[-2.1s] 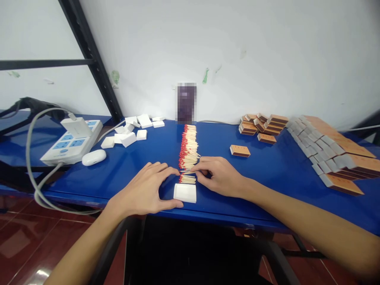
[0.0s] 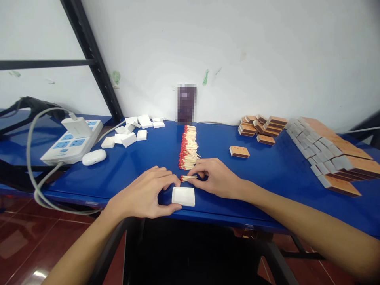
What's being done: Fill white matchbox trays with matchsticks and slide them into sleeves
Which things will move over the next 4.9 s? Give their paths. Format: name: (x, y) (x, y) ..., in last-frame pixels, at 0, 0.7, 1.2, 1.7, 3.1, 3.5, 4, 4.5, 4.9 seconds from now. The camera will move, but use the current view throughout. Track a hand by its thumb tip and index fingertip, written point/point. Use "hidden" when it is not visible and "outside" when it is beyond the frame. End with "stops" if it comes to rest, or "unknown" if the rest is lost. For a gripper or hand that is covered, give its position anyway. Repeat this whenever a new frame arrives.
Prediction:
white matchbox tray: (183, 196) (184, 192) (185, 191) (184, 190) (183, 186) (182, 187) stops
small bunch of red-tipped matchsticks: (188, 178) (188, 176) (183, 192) stops
red and white cardboard food box: hidden hidden hidden hidden hidden (62, 171) (62, 171) (62, 171) (74, 168)
left hand: (180, 206)/(177, 192) (182, 202)/(177, 188) (183, 203)/(176, 189) (178, 198)/(178, 183) (180, 194)/(177, 181) (181, 196)/(175, 186) (182, 197)/(176, 186) (178, 197)/(172, 180) (87, 168)/(66, 152)
right hand: (188, 178)/(188, 181) (189, 177)/(191, 180) (191, 178)/(190, 179) (194, 182)/(191, 180) (197, 178)/(198, 182) (191, 187)/(192, 189) (185, 190)/(191, 194) (187, 193)/(193, 194) (188, 190)/(190, 193)

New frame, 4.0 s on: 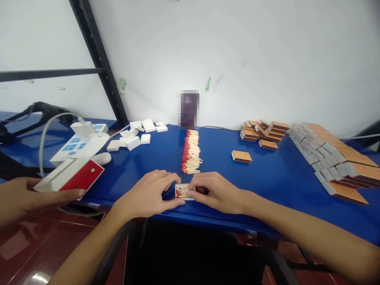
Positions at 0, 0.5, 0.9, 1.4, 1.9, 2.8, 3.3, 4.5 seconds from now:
red and white cardboard food box: (71, 174) (71, 174) (83, 170) (83, 173) (81, 173) (76, 171) stops
left hand: (184, 201)/(179, 189) (181, 201)/(175, 183) (94, 171)/(76, 155) (94, 185)/(70, 161) (88, 180)/(67, 158) (173, 179)/(174, 172) (180, 206)/(181, 184) (185, 202)/(190, 188)
right hand: (187, 193)/(193, 198) (190, 197)/(196, 198) (191, 194)/(193, 196) (191, 195)/(190, 193) (193, 185)/(192, 187) (198, 174)/(197, 174) (198, 174)/(199, 177) (198, 175)/(199, 177)

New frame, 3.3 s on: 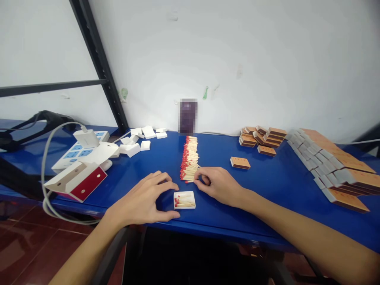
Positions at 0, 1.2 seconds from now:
left hand: (179, 214)/(180, 191) (184, 210)/(189, 196)

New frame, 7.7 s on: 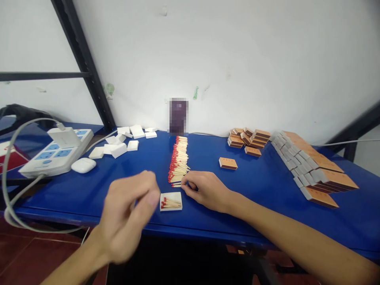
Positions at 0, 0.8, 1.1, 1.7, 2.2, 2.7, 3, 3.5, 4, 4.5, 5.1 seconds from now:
right hand: (186, 186)/(185, 189) (184, 185)/(182, 190) (184, 185)/(183, 191) (183, 185)/(178, 184) (184, 185)/(182, 188) (183, 184)/(179, 185) (183, 183)/(183, 190) (183, 183)/(184, 191) (184, 183)/(180, 185) (186, 181)/(180, 180) (185, 184)/(182, 189)

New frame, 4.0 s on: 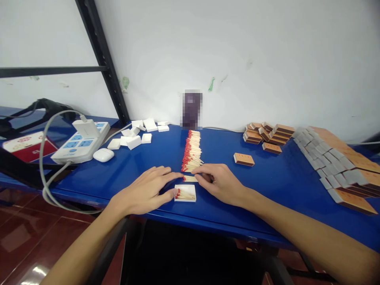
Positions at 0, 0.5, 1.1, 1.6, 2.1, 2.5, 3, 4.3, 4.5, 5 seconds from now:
left hand: (177, 190)/(182, 176) (178, 189)/(183, 175) (178, 189)/(182, 174) (179, 189)/(184, 172) (179, 189)/(184, 174) (179, 188)/(184, 173) (179, 189)/(185, 174) (183, 204)/(177, 190) stops
right hand: (197, 176)/(192, 178) (199, 174)/(192, 173) (198, 177)/(195, 182) (198, 177)/(194, 181) (204, 175)/(202, 181) (203, 178)/(200, 182) (198, 181)/(196, 183) (197, 182)/(194, 186) stops

